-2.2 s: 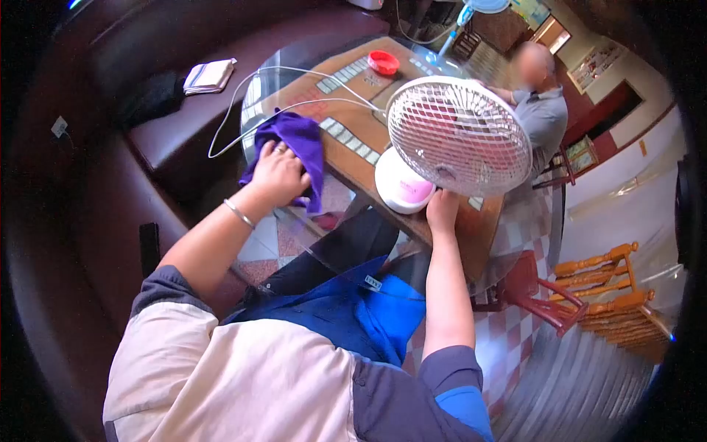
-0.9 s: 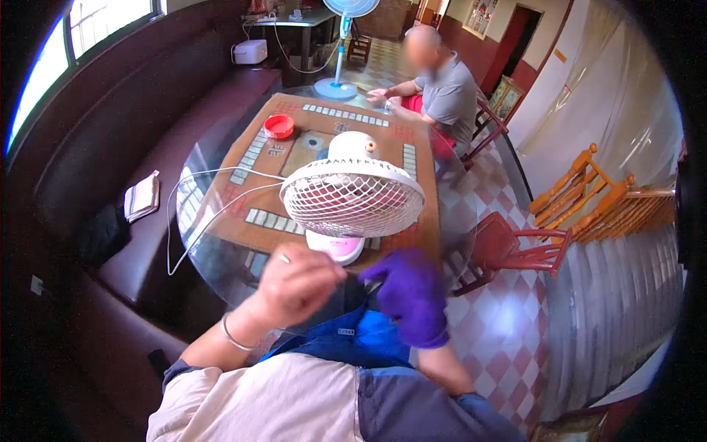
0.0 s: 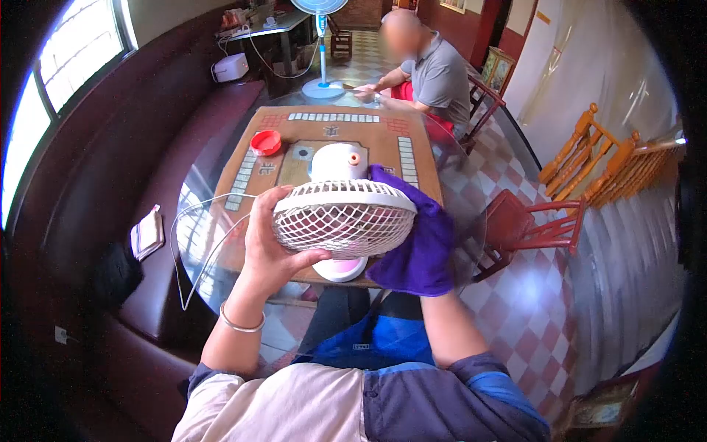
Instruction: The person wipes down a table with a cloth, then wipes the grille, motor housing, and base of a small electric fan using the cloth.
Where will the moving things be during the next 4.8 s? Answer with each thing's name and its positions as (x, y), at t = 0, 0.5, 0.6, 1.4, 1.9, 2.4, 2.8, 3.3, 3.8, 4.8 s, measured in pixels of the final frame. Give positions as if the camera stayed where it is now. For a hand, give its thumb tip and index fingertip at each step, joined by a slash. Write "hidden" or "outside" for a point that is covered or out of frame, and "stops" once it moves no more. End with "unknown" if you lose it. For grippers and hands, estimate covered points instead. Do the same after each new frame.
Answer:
purple cloth: (421, 245) (423, 259) (435, 230) (469, 224) (428, 255) (425, 255) (395, 274) (364, 313) (394, 274) (361, 247)
small white and pink desk fan: (342, 214) (342, 215) (339, 213) (339, 211) (342, 212) (340, 211) (326, 209) (324, 212) (317, 207) (262, 216)
left hand: (331, 257)/(286, 190) (332, 258)/(287, 190) (336, 258)/(289, 190) (339, 256)/(292, 188) (337, 255)/(291, 189) (322, 249)/(269, 178) (340, 276)/(325, 244) (346, 259)/(337, 234) (355, 251)/(347, 222) (320, 277)/(295, 236)
right hand: (412, 208)/(401, 177) (397, 229)/(401, 212) (418, 207)/(424, 186) (432, 230)/(423, 197) (396, 242)/(397, 223) (405, 226)/(405, 204) (365, 250)/(366, 236) (344, 299)/(345, 292) (381, 240)/(386, 221) (339, 241)/(336, 223)

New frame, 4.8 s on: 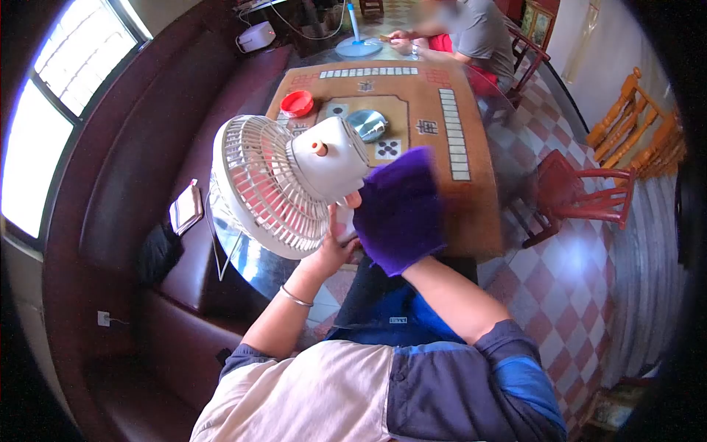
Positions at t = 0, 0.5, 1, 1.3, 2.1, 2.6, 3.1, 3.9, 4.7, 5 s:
purple cloth: (400, 211) (388, 242) (406, 226) (371, 229) (378, 228) hidden hidden hidden (386, 231) (373, 234)
small white and pink desk fan: (296, 180) (298, 180) (289, 195) (289, 185) (295, 183) stops
left hand: (357, 243)/(328, 199) (349, 254)/(328, 209) (337, 282)/(336, 229) (332, 269)/(343, 224) (335, 273)/(344, 219) (332, 277)/(344, 227) (332, 276)/(344, 229) (333, 273)/(343, 225) (335, 273)/(343, 223) (333, 276)/(345, 229)
right hand: (375, 204)/(371, 184) (360, 226)/(350, 202) (377, 213)/(372, 177) (340, 210)/(328, 170) (339, 207)/(319, 172) unknown

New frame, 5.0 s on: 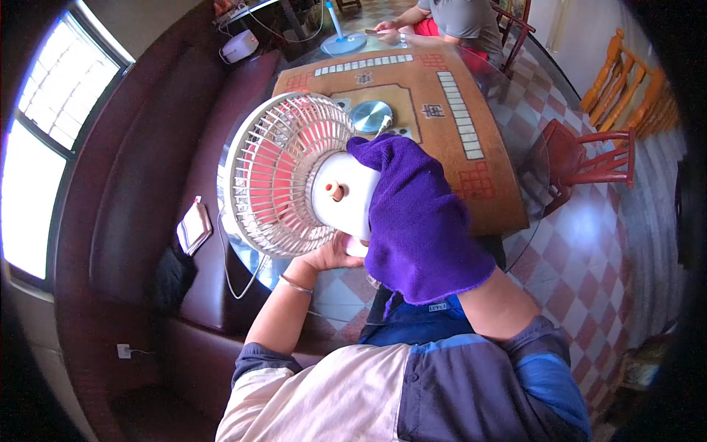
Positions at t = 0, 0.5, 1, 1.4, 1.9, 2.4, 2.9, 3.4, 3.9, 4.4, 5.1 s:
purple cloth: (420, 219) (423, 199) (435, 220) (423, 221) (418, 221) (434, 218) (426, 220) (424, 214) (437, 223) (431, 219) (428, 218)
right hand: (367, 230)/(350, 169) (378, 201)/(360, 147) (385, 200)/(383, 153) (373, 216)/(356, 160) (365, 224)/(348, 159) (380, 217)/(380, 154) (374, 214)/(364, 159) (379, 206)/(371, 155) (387, 213)/(391, 158) (382, 224)/(373, 164) (380, 219)/(378, 164)

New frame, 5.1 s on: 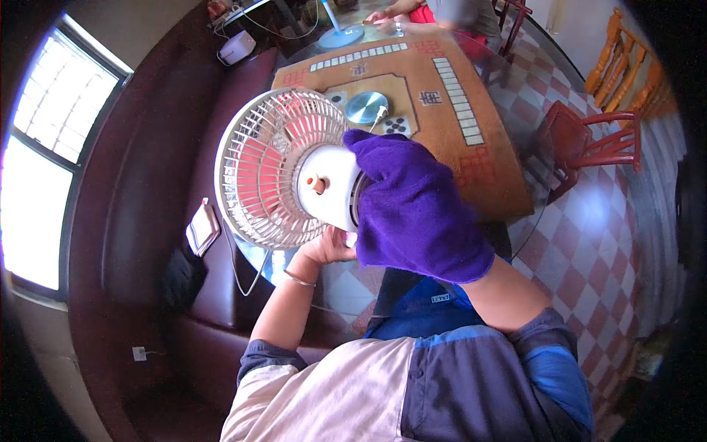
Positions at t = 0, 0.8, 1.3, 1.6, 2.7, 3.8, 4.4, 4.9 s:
purple cloth: (415, 208) (437, 229) (476, 248) (441, 231) (392, 197) (393, 218) (409, 225) (410, 228)
small white and pink desk fan: (303, 176) (312, 172) (362, 125) (377, 129) (386, 123) (385, 128) (388, 130) (391, 128)
left hand: (364, 258)/(368, 214) (396, 238)/(363, 207) (386, 206)/(384, 178) (388, 210)/(384, 182) (390, 213)/(384, 188) (388, 213)/(383, 191) (391, 213)/(385, 191) (397, 213)/(391, 192)
right hand: (367, 210)/(359, 156) (397, 223)/(381, 189) (427, 251)/(427, 196) (405, 218)/(400, 166) (352, 152)/(339, 112) (363, 173)/(354, 137) (384, 194)/(380, 162) (388, 199)/(385, 168)

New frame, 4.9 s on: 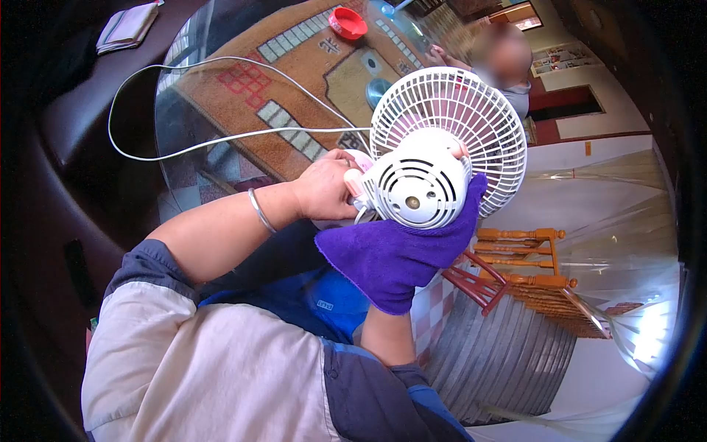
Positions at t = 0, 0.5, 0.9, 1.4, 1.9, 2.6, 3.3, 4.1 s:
purple cloth: (399, 252) (417, 256) (400, 265) (406, 270) (396, 268) (399, 263) (415, 267) (420, 267)
right hand: (400, 213)/(426, 194) (418, 226)/(444, 209) (404, 230)/(431, 213) (401, 235)/(428, 219) (398, 230)/(423, 214) (398, 224)/(423, 209) (416, 235)/(439, 221) (414, 231)/(437, 218)

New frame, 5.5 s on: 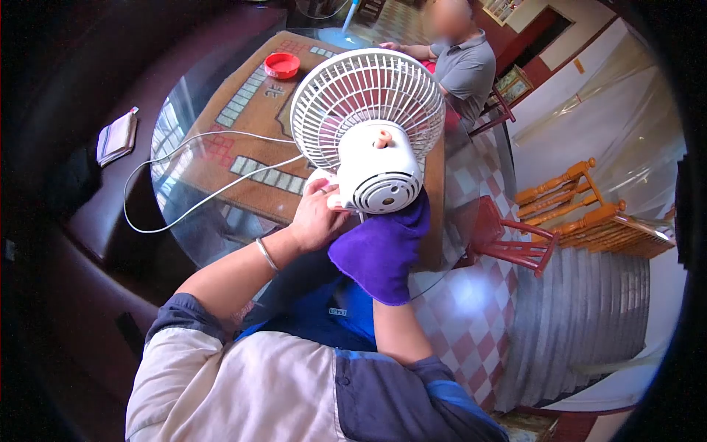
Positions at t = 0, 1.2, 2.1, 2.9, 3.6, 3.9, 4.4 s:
purple cloth: (383, 250) (400, 224) (382, 252) (458, 191) (442, 216) (395, 254) (405, 259)
right hand: (355, 223)/(390, 183) (363, 181)/(418, 136) (344, 223)/(382, 189) (398, 188)/(412, 139) (385, 205)/(416, 154) (365, 230)/(389, 203) (386, 227)/(388, 223)

